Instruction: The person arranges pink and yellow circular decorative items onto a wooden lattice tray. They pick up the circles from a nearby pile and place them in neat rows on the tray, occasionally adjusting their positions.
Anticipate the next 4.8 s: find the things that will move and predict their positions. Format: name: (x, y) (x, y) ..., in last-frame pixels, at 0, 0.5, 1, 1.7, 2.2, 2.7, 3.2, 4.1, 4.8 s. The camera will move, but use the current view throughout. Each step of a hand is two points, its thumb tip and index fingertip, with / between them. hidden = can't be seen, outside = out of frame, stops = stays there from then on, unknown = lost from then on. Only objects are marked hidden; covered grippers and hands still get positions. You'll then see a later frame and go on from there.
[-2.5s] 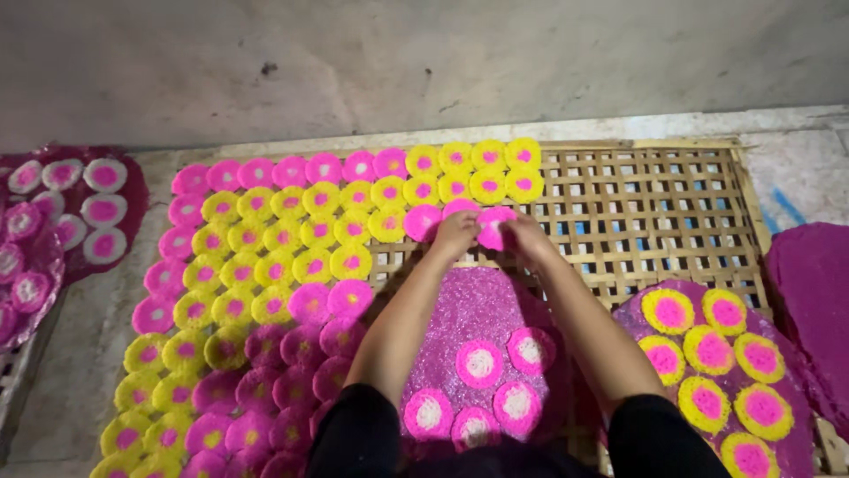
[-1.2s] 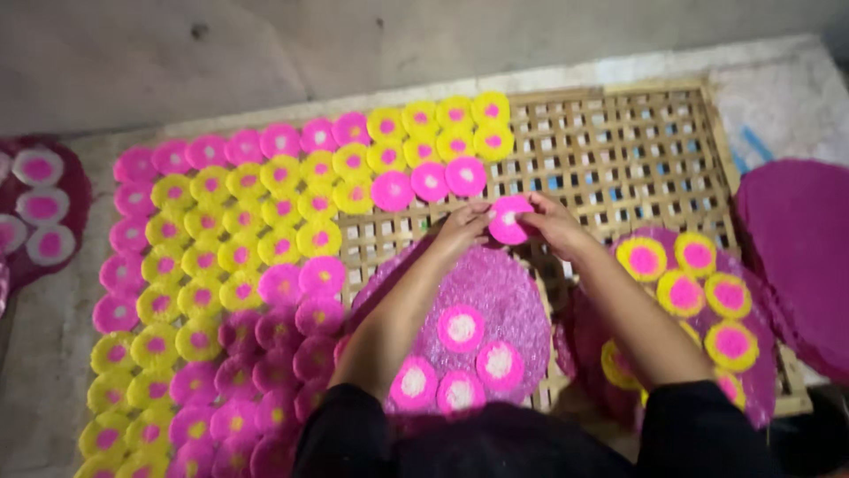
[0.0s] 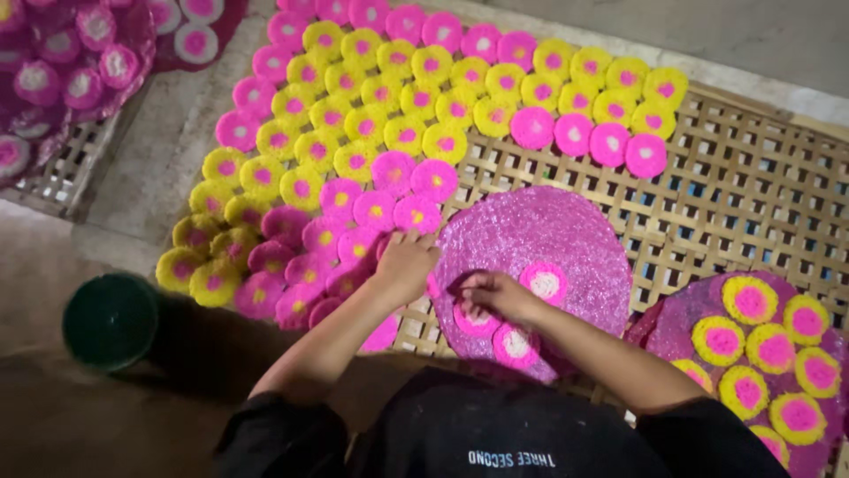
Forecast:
pink disc with white center: (434, 284) (483, 152) (479, 141) stops
pink disc with white center: (544, 283) (544, 283) (544, 283) (532, 203) (512, 151) stops
pink disc with white center: (475, 315) (475, 315) (475, 315) (475, 315) (484, 294) (538, 230) (550, 154) stops
pink disc with white center: (563, 315) (563, 315) (563, 315) (563, 315) (563, 315) (563, 315) (563, 315) (574, 291) (593, 165)
pink disc with white center: (516, 345) (516, 345) (516, 345) (516, 345) (516, 345) (516, 345) (516, 345) (530, 323) (536, 225)
left hand: (426, 275)/(436, 254) (467, 194)/(469, 167) (507, 248)/(503, 227) (526, 204)/(521, 187) (478, 296)/(478, 270) (540, 243)/(530, 230) (515, 245)/(514, 228) (523, 324)/(534, 302) (538, 228)/(535, 218)
right hand: (461, 290)/(454, 296) (494, 149)/(491, 143) (503, 148)/(514, 129) (548, 199)/(537, 196) (524, 149)/(533, 130) (547, 219)/(526, 228) (558, 155)/(565, 143) (581, 303)/(584, 282) (603, 164)/(625, 147)

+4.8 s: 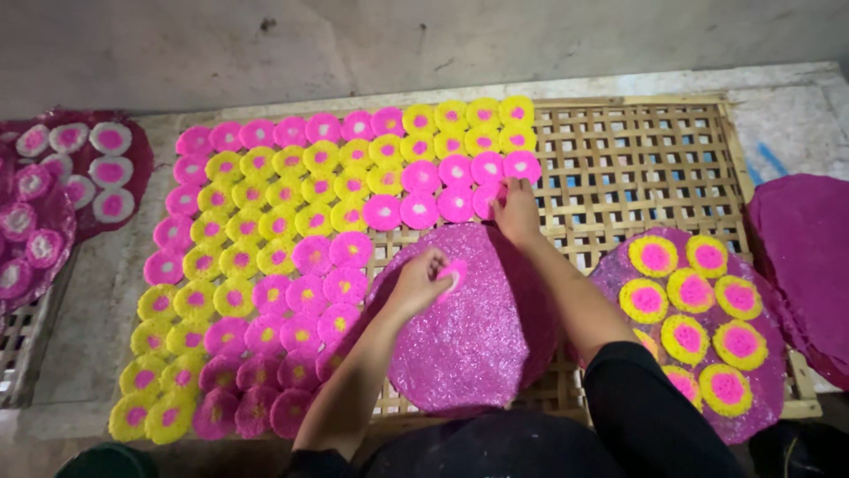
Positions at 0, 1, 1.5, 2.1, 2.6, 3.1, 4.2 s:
pink disc with white center: (451, 276) (510, 199) (533, 207) stops
round magenta plastic sheet: (463, 319) (463, 319) (460, 318) outside (841, 287) stops
stained round magenta plastic sheet: (687, 332) (687, 332) (687, 332) (687, 332) (699, 355) (653, 373) (617, 357)
yellow disc with pink center: (653, 256) (653, 256) (653, 256) (653, 256) (653, 256) (653, 256) (519, 241)
left hand: (453, 278)/(448, 270) (433, 209)/(422, 201) (420, 225)/(415, 214) (476, 326)/(472, 311) (621, 346)/(609, 315) (567, 370)/(568, 346) (485, 318)/(482, 311)
right hand: (493, 199)/(506, 179) (515, 200)/(526, 190) (497, 260)/(504, 253) outside (799, 347)/(801, 340) (702, 353)/(704, 342) (529, 234)/(521, 229)

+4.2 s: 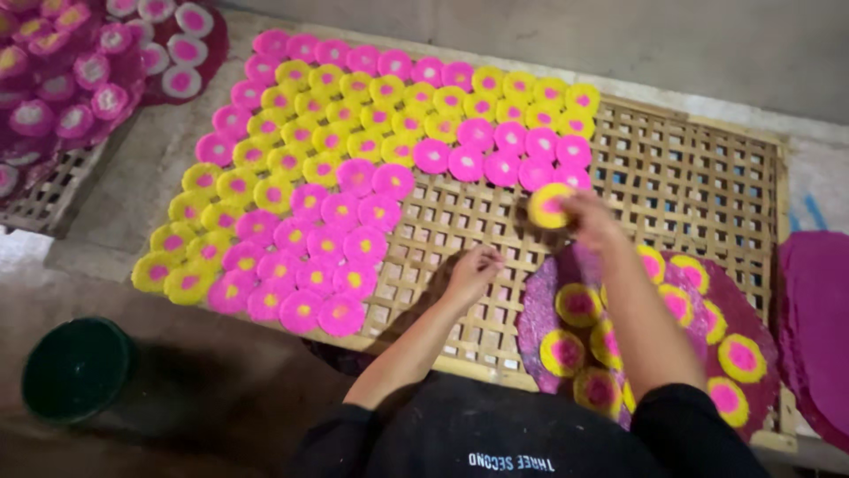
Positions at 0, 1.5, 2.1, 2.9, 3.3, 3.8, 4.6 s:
yellow disc with pink center: (550, 206) (431, 186) stops
yellow disc with pink center: (578, 304) (576, 290) (424, 222) stops
yellow disc with pink center: (561, 352) (565, 353) (427, 295) (420, 239) (408, 252) stops
yellow disc with pink center: (647, 264) (647, 264) (647, 264) (647, 264) (647, 264) (644, 254) (417, 288)
left hand: (500, 266)/(498, 259) (558, 349)/(563, 334) (425, 297)/(417, 285) (403, 229)/(388, 215) (398, 254)/(391, 238) (440, 273)/(441, 256) (398, 293)/(394, 276)
right hand: (562, 200)/(555, 195) (586, 303)/(588, 294) (431, 218)/(428, 203) (428, 233)/(416, 220) (413, 252)/(419, 236) (627, 259)/(647, 248) (421, 285)/(418, 277)

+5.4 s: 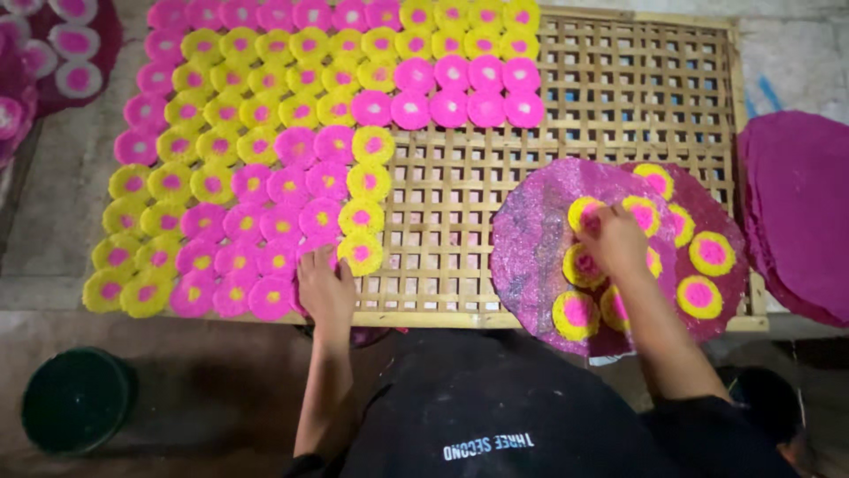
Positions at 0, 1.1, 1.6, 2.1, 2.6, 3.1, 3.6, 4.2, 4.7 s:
yellow disc with pink center: (588, 216) (351, 296) (358, 288) stops
yellow disc with pink center: (639, 215) (639, 215) (626, 213) (656, 181) (406, 162) (411, 145) stops
yellow disc with pink center: (584, 264) (584, 264) (584, 264) (593, 284) (412, 244) (414, 186) (451, 157) (450, 140) (450, 140)
yellow disc with pink center: (650, 263) (650, 263) (650, 263) (650, 263) (650, 263) (650, 263) (650, 263) (650, 263) (637, 244)
left hand: (344, 260)/(333, 247) (309, 287)/(298, 277) (503, 262)/(508, 247) (584, 286)/(587, 272) (409, 244)/(405, 232) (418, 191)/(409, 179) (444, 210)/(441, 196) (569, 261)/(578, 242) (560, 307)/(570, 296)
right hand: (578, 231)/(595, 216) (359, 301)/(337, 280) (605, 216)/(621, 200) (656, 178)/(656, 172) (413, 158)/(410, 146) (432, 164)/(418, 176) (452, 155)/(458, 144) (639, 243)/(648, 225) (647, 259)/(653, 252)

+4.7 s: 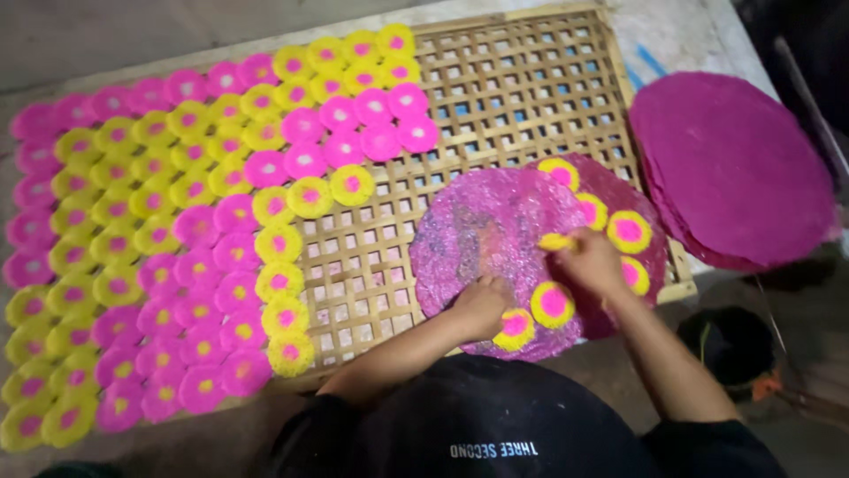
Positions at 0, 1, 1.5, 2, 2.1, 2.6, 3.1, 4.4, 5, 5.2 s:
stained round magenta plastic sheet: (499, 260) (499, 260) (499, 260) (499, 260) (499, 260) (499, 260) (499, 260) (622, 136) (696, 169) (696, 169)
yellow disc with pink center: (554, 242) (387, 182) stops
yellow disc with pink center: (513, 328) (366, 219) (426, 165) stops
yellow disc with pink center: (552, 304) (552, 304) (552, 304) (552, 304) (544, 300) (573, 274) (338, 250) (310, 237) stops
left hand: (497, 321)/(504, 308) (372, 227)/(364, 221) (427, 248)/(424, 234) (479, 282)/(480, 265) (504, 315)/(510, 297) (506, 332)/(513, 314) (327, 255)/(324, 246) (428, 289)/(422, 271) (510, 261)/(503, 248) (515, 274)/(501, 261)
right hand: (566, 254)/(571, 246) (389, 184)/(392, 187) (430, 164)/(430, 149) (504, 233)/(503, 211) (539, 285)/(539, 263) (579, 267)/(581, 266) (350, 242)/(352, 228) (792, 134)/(767, 145) (738, 212)/(745, 212) (554, 250)/(532, 266)

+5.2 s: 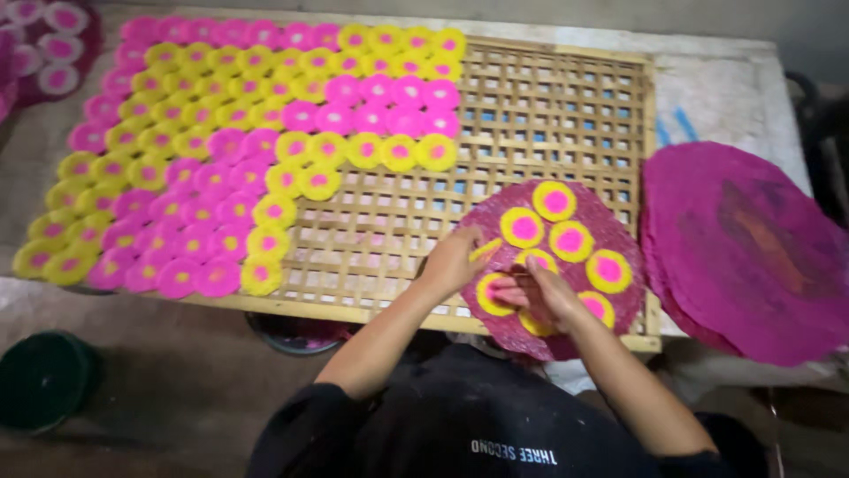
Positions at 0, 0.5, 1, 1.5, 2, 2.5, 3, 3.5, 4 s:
yellow disc with pink center: (486, 250) (328, 214) (321, 206) stops
yellow disc with pink center: (554, 200) (554, 200) (554, 200) (560, 184) (326, 243) (316, 239) stops
yellow disc with pink center: (523, 227) (523, 227) (523, 227) (523, 227) (523, 227) (523, 227) (525, 200) (295, 279) (289, 270)
left hand: (485, 264)/(477, 248) (312, 219)/(309, 211) (299, 222)/(291, 207) (350, 236)/(349, 220) (313, 248)/(311, 242) (296, 245)/(278, 226) (356, 248)/(352, 232) (284, 281)/(276, 271) (374, 259)/(373, 242)
right hand: (533, 258)/(510, 269) (336, 213)/(340, 203) (418, 198)/(424, 182) (557, 189)/(563, 186) (325, 242)/(329, 231) (393, 223)/(401, 206) (517, 210)/(523, 201) (303, 274)/(305, 259) (454, 241)/(461, 223)

